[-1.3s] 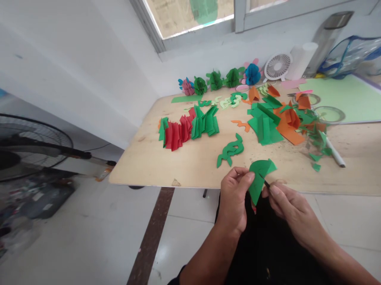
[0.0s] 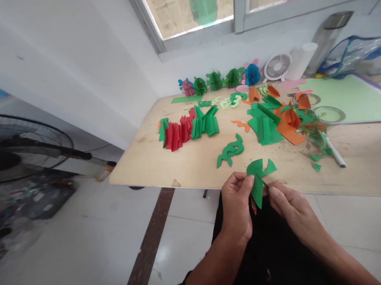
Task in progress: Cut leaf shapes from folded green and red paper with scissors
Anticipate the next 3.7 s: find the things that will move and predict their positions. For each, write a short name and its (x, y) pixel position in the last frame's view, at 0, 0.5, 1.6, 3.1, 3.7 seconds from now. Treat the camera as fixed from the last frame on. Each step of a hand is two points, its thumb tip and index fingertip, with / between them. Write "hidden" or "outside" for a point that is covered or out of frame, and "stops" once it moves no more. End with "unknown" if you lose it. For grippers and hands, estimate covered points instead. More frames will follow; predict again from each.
curvy green paper cutout: (256, 174) (258, 175) (259, 174) (260, 172) (260, 167)
right hand: (268, 187)/(278, 211) (269, 184)/(279, 209) (267, 184)/(279, 209) (267, 186)/(271, 208) (265, 180)/(270, 200)

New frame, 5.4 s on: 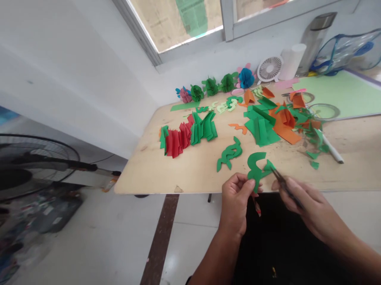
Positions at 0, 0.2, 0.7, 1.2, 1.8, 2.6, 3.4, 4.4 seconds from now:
small scissors: (282, 184) (275, 190) (269, 193) (270, 195) (270, 196) (270, 196) (267, 193) (266, 183)
curvy green paper cutout: (256, 171) (256, 173) (260, 176) (261, 177) (262, 179) (261, 181) (260, 180) (253, 163)
left hand: (256, 180)/(254, 184) (257, 182)/(252, 185) (260, 188)/(253, 190) (262, 189)/(253, 191) (262, 191)/(254, 192) (262, 191)/(254, 192) (259, 187)/(251, 189) (254, 173)/(252, 176)
right hand: (284, 178)/(277, 194) (276, 188)/(268, 201) (271, 189)/(270, 211) (271, 191)/(270, 213) (272, 192)/(271, 215) (272, 193)/(272, 216) (270, 191)/(274, 216) (268, 181)/(264, 201)

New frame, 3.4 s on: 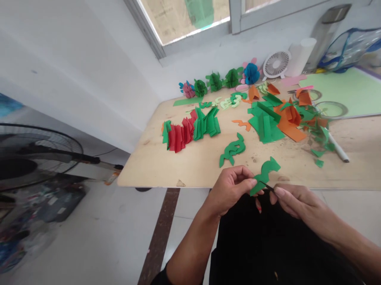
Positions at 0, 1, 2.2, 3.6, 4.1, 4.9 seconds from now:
small scissors: (270, 188) (270, 179) (268, 176) (268, 176) (268, 176) (285, 172)
curvy green paper cutout: (264, 175) (257, 157) (255, 155) (257, 158) (257, 158) (264, 163)
left hand: (263, 181)/(255, 184) (258, 167)/(255, 171) (257, 165)/(255, 171) (260, 169)/(257, 174) (259, 169)/(257, 175) (264, 174)/(262, 179)
right hand: (274, 186)/(276, 211) (272, 177)/(267, 196) (269, 174)/(267, 194) (270, 175)/(267, 194) (268, 176)/(267, 194) (270, 173)/(269, 175)

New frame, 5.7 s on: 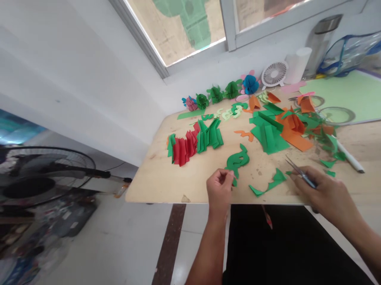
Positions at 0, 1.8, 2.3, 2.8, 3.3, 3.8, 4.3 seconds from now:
small scissors: (302, 175) hidden (314, 158) (306, 163) (300, 167) (293, 179) (291, 182)
green paper offcut: (273, 184) (319, 142) (322, 152) (326, 162) stops
folded green paper rectangle: hidden hidden hidden (207, 137) (236, 155) (277, 172) (273, 182)
left hand: (233, 172)/(234, 177) (313, 158)/(309, 159) (231, 155)/(233, 153) (212, 142)/(211, 142) (228, 169)/(231, 172) (279, 197)/(283, 197) (266, 187)/(262, 186)

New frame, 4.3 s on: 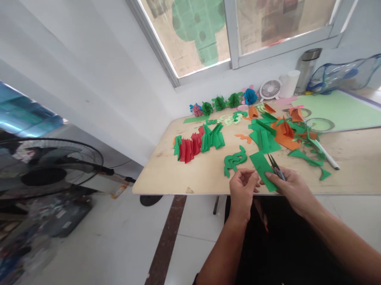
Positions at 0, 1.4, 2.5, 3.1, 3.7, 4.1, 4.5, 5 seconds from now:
small scissors: (277, 170) (264, 170) (261, 168) stops
folded green paper rectangle: (264, 171) (239, 155) (241, 156) (239, 157) (240, 159) stops
left hand: (258, 174)/(255, 175) (250, 156)/(248, 158) (252, 157)/(250, 159) (251, 158)/(249, 162) (254, 158)/(255, 161) stops
right hand: (262, 174)/(267, 181) (263, 162)/(263, 177) (261, 162)/(262, 180) stops

